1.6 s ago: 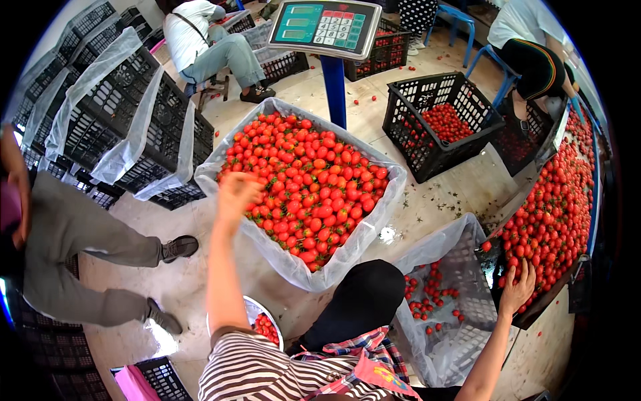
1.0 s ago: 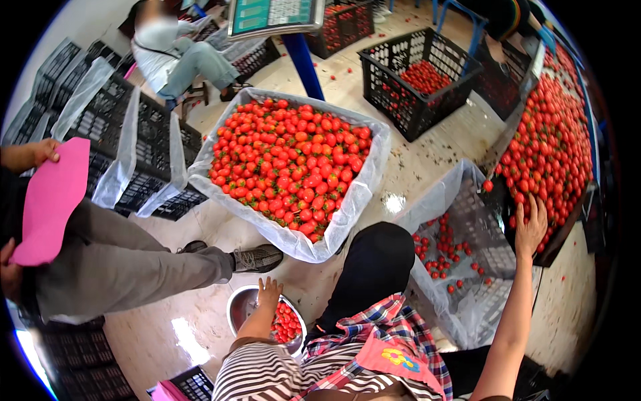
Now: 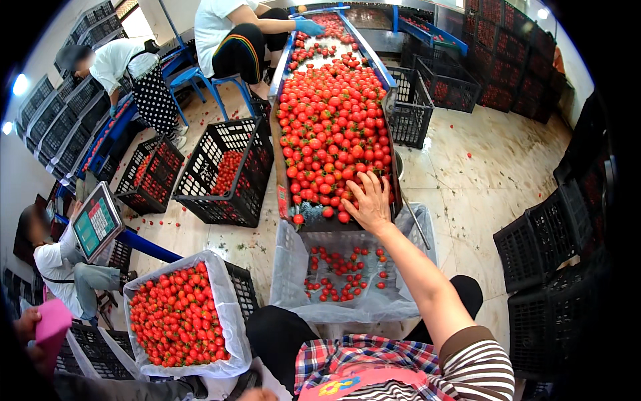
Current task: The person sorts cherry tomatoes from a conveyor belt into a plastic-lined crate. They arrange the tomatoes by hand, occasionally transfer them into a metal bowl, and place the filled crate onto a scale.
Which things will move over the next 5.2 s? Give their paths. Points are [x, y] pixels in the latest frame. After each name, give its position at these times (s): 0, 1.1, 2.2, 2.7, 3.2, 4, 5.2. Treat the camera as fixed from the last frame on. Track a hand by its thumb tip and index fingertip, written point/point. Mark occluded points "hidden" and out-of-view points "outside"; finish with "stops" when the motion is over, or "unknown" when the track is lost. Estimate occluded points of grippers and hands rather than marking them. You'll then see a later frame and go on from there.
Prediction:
left hand: [272, 400]/outside [330, 212]/[326, 200] [333, 208]/[331, 199] [334, 184]/[319, 164] [331, 204]/[317, 183] [346, 216]/[339, 211] [325, 211]/[320, 194]
right hand: [344, 200]/[351, 183] [352, 212]/[358, 200] [349, 196]/[355, 171] [351, 198]/[358, 175] [355, 198]/[362, 187] [353, 202]/[357, 193] [341, 215]/[343, 201]

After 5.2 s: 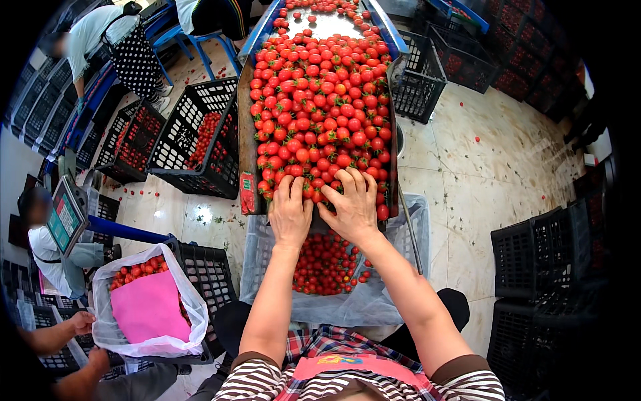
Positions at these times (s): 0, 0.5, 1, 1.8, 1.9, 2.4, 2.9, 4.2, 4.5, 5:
left hand: [304, 197]/[299, 177] [312, 205]/[309, 189] [316, 197]/[305, 182] [322, 210]/[314, 189] [321, 189]/[308, 165] [309, 203]/[301, 187] [326, 211]/[322, 195] [326, 192]/[320, 179] [322, 163]/[295, 132] [319, 159]/[292, 131]
right hand: [322, 205]/[326, 189] [325, 206]/[325, 190] [319, 209]/[324, 179] [337, 187]/[348, 165] [335, 195]/[342, 176] [339, 191]/[343, 174] [344, 187]/[343, 172] [343, 192]/[342, 178] [336, 182]/[348, 156] [333, 199]/[340, 186]

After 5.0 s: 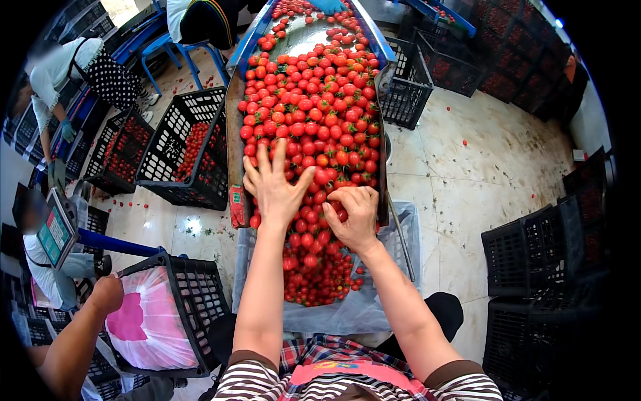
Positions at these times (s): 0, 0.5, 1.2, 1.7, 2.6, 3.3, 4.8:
metal chute gate with lever: [312, 227] [312, 227] [312, 227] [319, 176] [307, 175] stops
left hand: [309, 170]/[281, 143] [291, 184]/[277, 177] [330, 252]/[325, 234] [307, 275]/[310, 268] [323, 281]/[318, 275] [252, 296]/[254, 292] [306, 314]/[321, 307]
right hand: [324, 210]/[331, 197] [335, 197]/[345, 186] [378, 260]/[397, 247] [401, 108]/[409, 109] [406, 257]/[423, 231] [405, 252]/[423, 226] [406, 258]/[424, 231]

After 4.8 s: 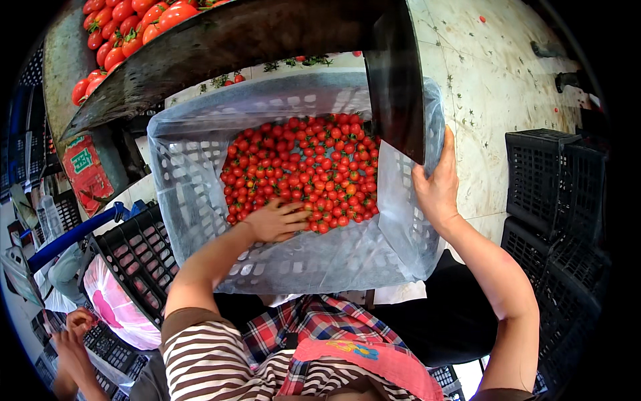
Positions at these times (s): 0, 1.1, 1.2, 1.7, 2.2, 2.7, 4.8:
left hand: [290, 236]/[307, 226] [362, 200]/[360, 195] [364, 221]/[365, 213] [262, 188]/[252, 183] [269, 195]/[261, 183] [328, 167]/[327, 180] [354, 203]/[353, 190]

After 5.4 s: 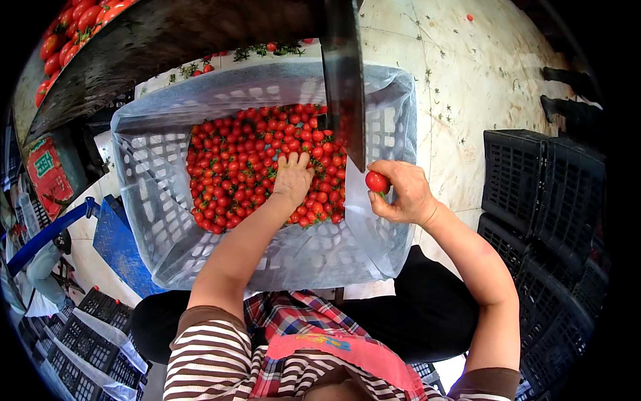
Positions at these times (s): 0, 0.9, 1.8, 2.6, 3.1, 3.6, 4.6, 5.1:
metal chute gate with lever: [185, 35] [185, 35] [185, 35] [185, 35] [185, 35] [185, 35] [185, 35] [181, 91]
red cherry tomato: [377, 181] [373, 180] [372, 179] [377, 180] [365, 173] [253, 225] [177, 230] hidden
left hand: [306, 180]/[304, 174] [297, 172]/[298, 166] [288, 160]/[287, 144] [220, 235]/[236, 222] [282, 215]/[285, 181] [276, 239]/[278, 212] [161, 229]/[194, 218] unknown
right hand: [373, 188]/[371, 170] [371, 187]/[370, 169] [371, 185]/[369, 168] [376, 185]/[371, 168] [361, 190]/[358, 166] [260, 199]/[221, 204] [178, 260]/[178, 223] outside

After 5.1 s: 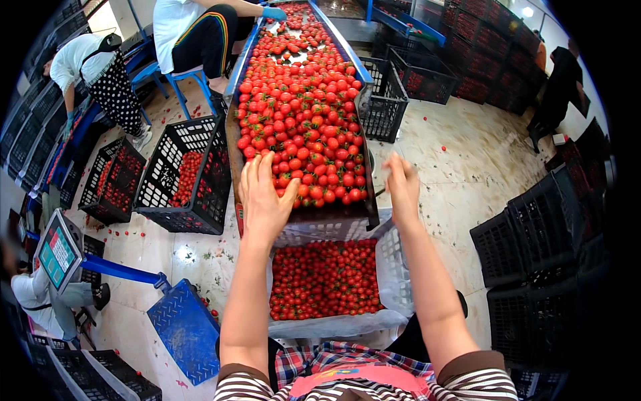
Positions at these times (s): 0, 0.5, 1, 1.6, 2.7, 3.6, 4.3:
metal chute gate with lever: [322, 213] [323, 236] stops
left hand: [297, 187]/[270, 158] [311, 228]/[286, 187] [310, 246]/[300, 231] [300, 226]/[291, 210] [315, 246]/[311, 233] [302, 194]/[300, 179] [316, 224]/[311, 205]
right hand: [393, 157]/[384, 168] [334, 247]/[344, 212] [334, 236]/[337, 212] [322, 247]/[318, 219] [329, 233]/[335, 212] [323, 240]/[325, 219] [331, 227]/[339, 199]

